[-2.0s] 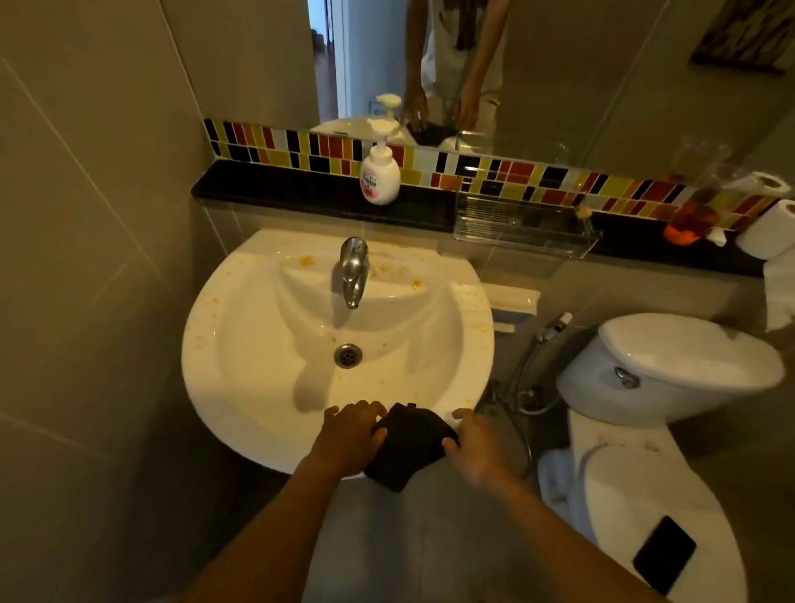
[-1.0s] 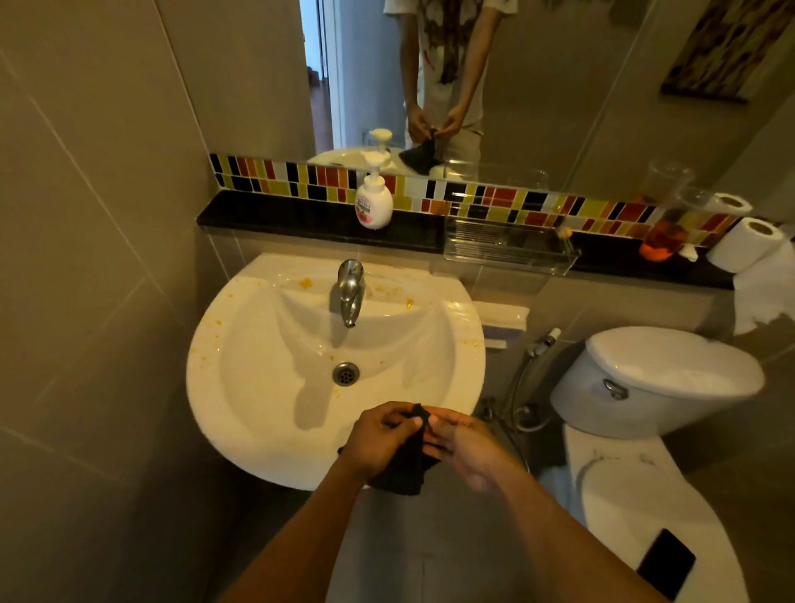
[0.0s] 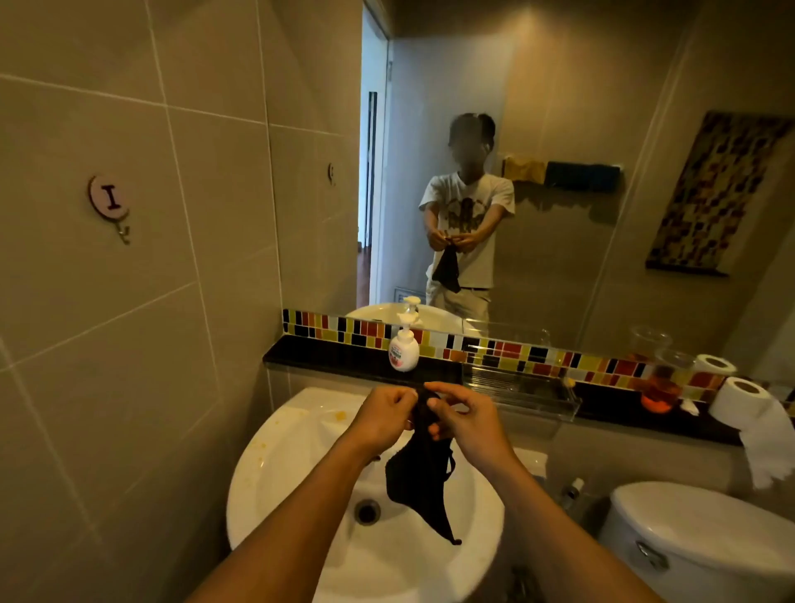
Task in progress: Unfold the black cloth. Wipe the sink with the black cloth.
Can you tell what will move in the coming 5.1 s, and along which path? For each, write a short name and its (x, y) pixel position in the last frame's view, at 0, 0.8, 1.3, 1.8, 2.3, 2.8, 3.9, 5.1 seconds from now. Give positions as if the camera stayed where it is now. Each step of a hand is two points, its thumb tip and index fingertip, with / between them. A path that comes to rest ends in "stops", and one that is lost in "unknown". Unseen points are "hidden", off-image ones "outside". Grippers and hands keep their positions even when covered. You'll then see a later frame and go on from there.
black cloth: (421, 470) (434, 420) (450, 454) (469, 501) (469, 515) (459, 586) (451, 577) (459, 465)
left hand: (414, 391)/(425, 412) (355, 364)/(362, 363) (372, 381)/(375, 375) (461, 390)/(470, 385) (405, 435)/(415, 437) (399, 497)/(403, 495) (411, 577)/(400, 555) (433, 421)/(429, 403)
right hand: (432, 401)/(428, 383) (519, 385)/(513, 374) (558, 461)/(545, 452) (534, 574)/(537, 580) (594, 575)/(600, 578) outside (435, 561)/(478, 548) (463, 456)/(468, 435)

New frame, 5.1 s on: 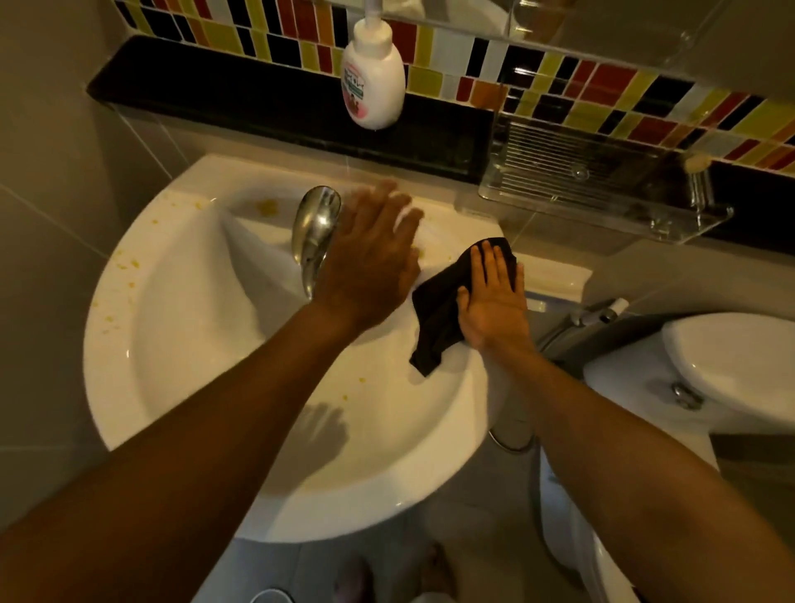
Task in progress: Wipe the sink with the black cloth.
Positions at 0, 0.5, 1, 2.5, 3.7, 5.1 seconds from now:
black cloth: (456, 296) (455, 253) (457, 367) (412, 231) (442, 263) (394, 265)
left hand: (415, 249)/(411, 211) (345, 215)/(337, 185) (344, 218)/(338, 186) (346, 215)/(335, 183) (343, 220)/(334, 181) (344, 220)/(335, 187)
right hand: (464, 286)/(479, 250) (433, 244)/(431, 209) (469, 374)/(493, 339) (363, 238)/(365, 213) (468, 254)/(480, 228) (397, 266)/(391, 245)

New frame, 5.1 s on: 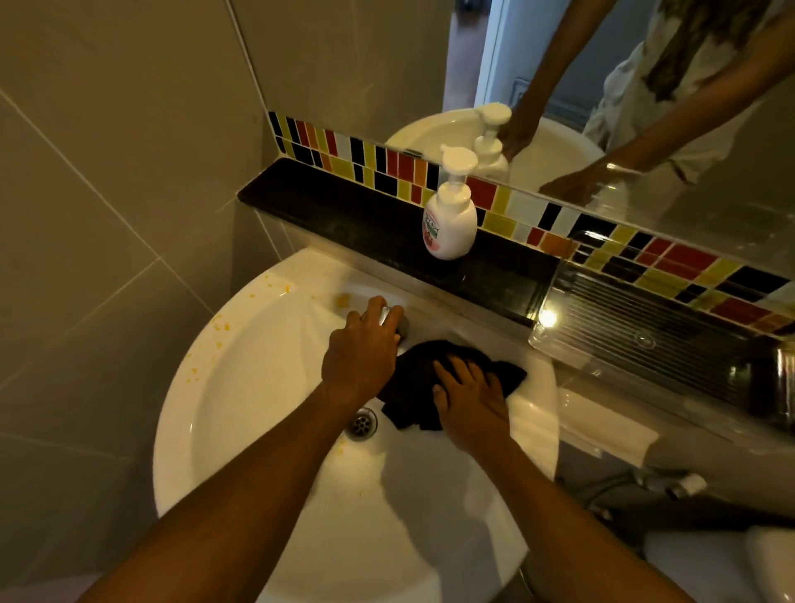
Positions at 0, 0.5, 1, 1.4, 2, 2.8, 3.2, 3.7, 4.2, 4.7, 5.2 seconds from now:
black cloth: (437, 382) (453, 396) (440, 418) (311, 452) (74, 461) (158, 482) (143, 475) (198, 365) (275, 288) (324, 294) (323, 303)
left hand: (396, 338)/(396, 308) (425, 368)/(429, 323) (406, 412)/(399, 398) (226, 455)/(224, 452) outside (89, 476)/(94, 443) (141, 527)/(148, 519) (169, 412)/(151, 394) (205, 350)/(184, 344) (205, 349)/(188, 351) (207, 349)/(189, 351)
right hand: (440, 385)/(440, 360) (484, 373)/(493, 358) (431, 375)/(420, 369) (345, 396)/(344, 382) (154, 425)/(154, 418) (186, 449)/(197, 422) (103, 497)/(138, 447) (175, 365)/(181, 337) (257, 282)/(266, 260) (324, 316)/(341, 287) (320, 325)/(330, 295)

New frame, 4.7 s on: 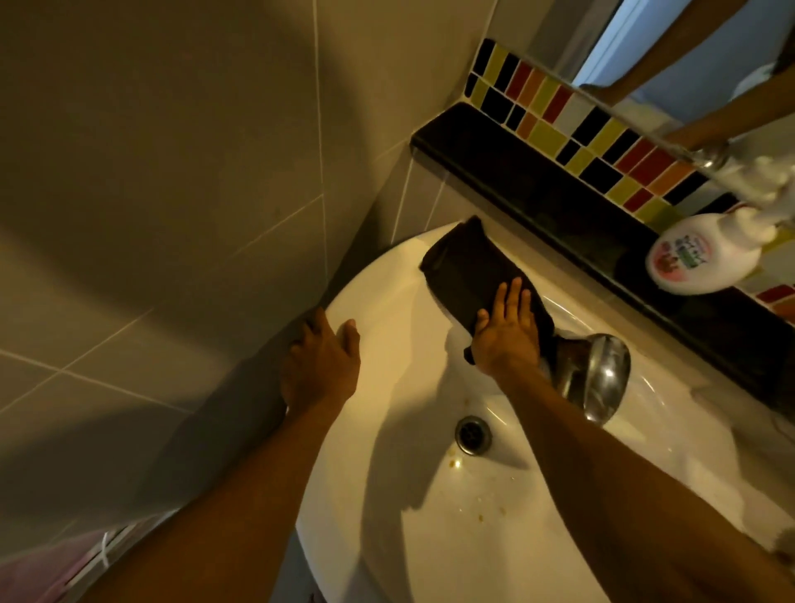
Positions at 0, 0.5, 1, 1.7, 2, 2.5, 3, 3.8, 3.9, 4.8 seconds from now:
black cloth: (484, 287) (482, 298) (510, 306) (486, 276) (399, 275) (400, 266) (494, 312) (458, 257) (417, 248) (328, 356)
left hand: (350, 321)/(316, 315) (351, 321)/(317, 314) (350, 323)/(316, 316) (355, 321)/(323, 319) (351, 322)/(321, 320) (350, 322)/(318, 320) (352, 319)/(317, 313) (352, 321)/(319, 316) (352, 319)/(320, 315) (225, 451)/(274, 442)
right hand: (482, 313)/(506, 283) (473, 322)/(492, 290) (551, 297)/(548, 295) (456, 249)/(470, 224) (356, 286)/(345, 265) (384, 265)/(374, 241) (489, 324)/(501, 305) (443, 246)/(457, 230) (399, 248)/(404, 228) (315, 341)/(308, 323)

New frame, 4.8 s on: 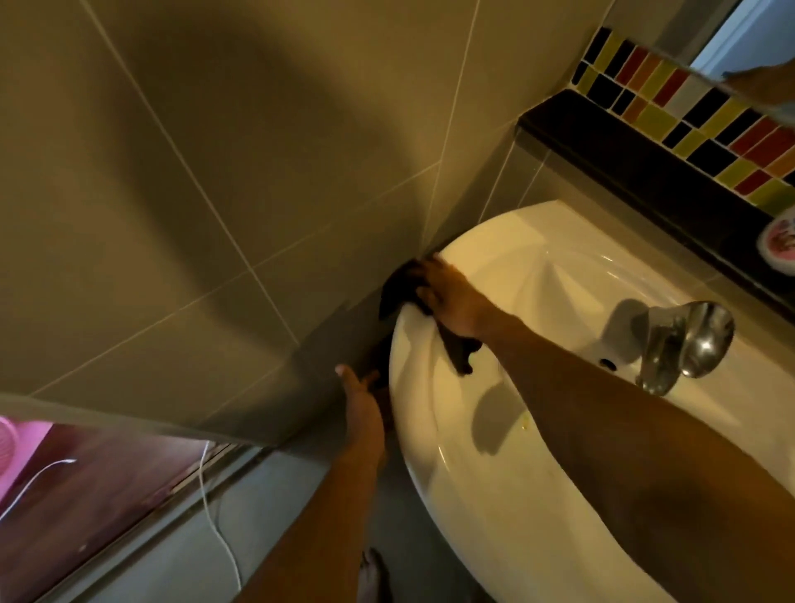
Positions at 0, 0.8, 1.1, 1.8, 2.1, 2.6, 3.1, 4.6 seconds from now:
black cloth: (426, 305) (414, 319) (470, 258) (591, 286) (583, 291) (570, 276) (601, 265) (594, 341)
left hand: (342, 366)/(372, 374) (388, 326)/(373, 331) (450, 290)/(412, 257) (458, 294)/(421, 260) (459, 294)/(423, 260) (458, 292)/(419, 261) (459, 293)/(421, 261) (455, 290)/(414, 264)
right hand: (419, 288)/(411, 276) (410, 305)/(404, 296) (467, 243)/(460, 228) (601, 321)/(628, 283) (590, 324)/(618, 298) (545, 294)/(571, 250) (583, 279)/(622, 245) (574, 352)/(597, 318)

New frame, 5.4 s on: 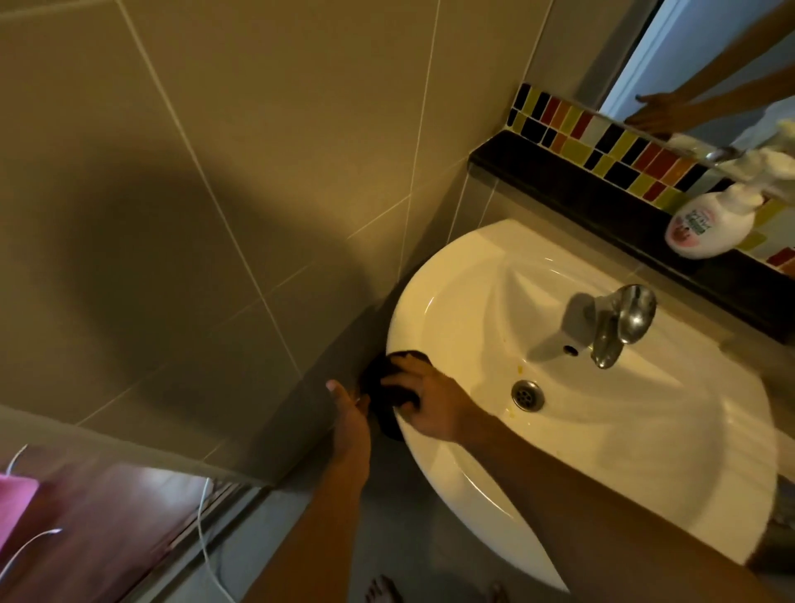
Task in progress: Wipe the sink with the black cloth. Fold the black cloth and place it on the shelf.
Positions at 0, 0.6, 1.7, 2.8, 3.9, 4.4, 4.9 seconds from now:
black cloth: (393, 387) (475, 520) outside outside outside outside outside
left hand: (334, 380)/(356, 385) (396, 419)/(411, 421) outside outside outside outside outside
right hand: (403, 406)/(385, 384) (485, 528)/(464, 521) outside outside unknown

